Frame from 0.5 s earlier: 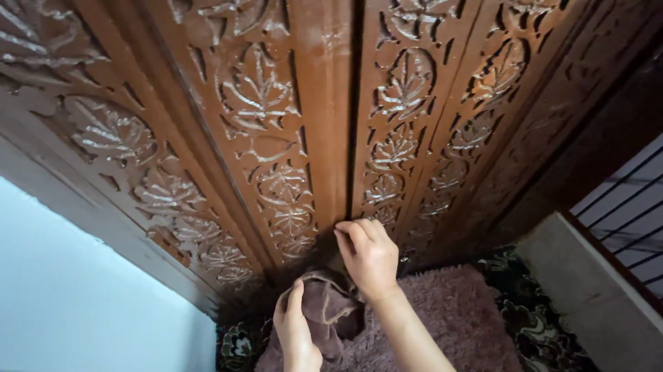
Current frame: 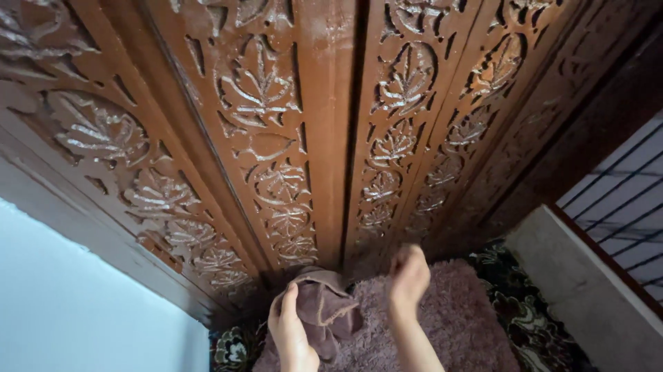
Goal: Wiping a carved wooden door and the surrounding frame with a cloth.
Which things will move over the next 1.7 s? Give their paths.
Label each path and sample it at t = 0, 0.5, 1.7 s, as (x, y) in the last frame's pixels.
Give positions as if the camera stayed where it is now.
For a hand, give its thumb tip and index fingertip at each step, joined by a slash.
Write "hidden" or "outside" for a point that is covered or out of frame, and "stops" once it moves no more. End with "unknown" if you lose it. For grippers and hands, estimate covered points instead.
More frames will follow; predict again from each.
brown cloth: (326, 310) (375, 287) (331, 278)
left hand: (291, 287)/(295, 285) (333, 276)/(345, 272) (266, 307)/(297, 301)
right hand: (406, 248)/(395, 255) (371, 290)/(378, 271) (331, 292)/(346, 260)

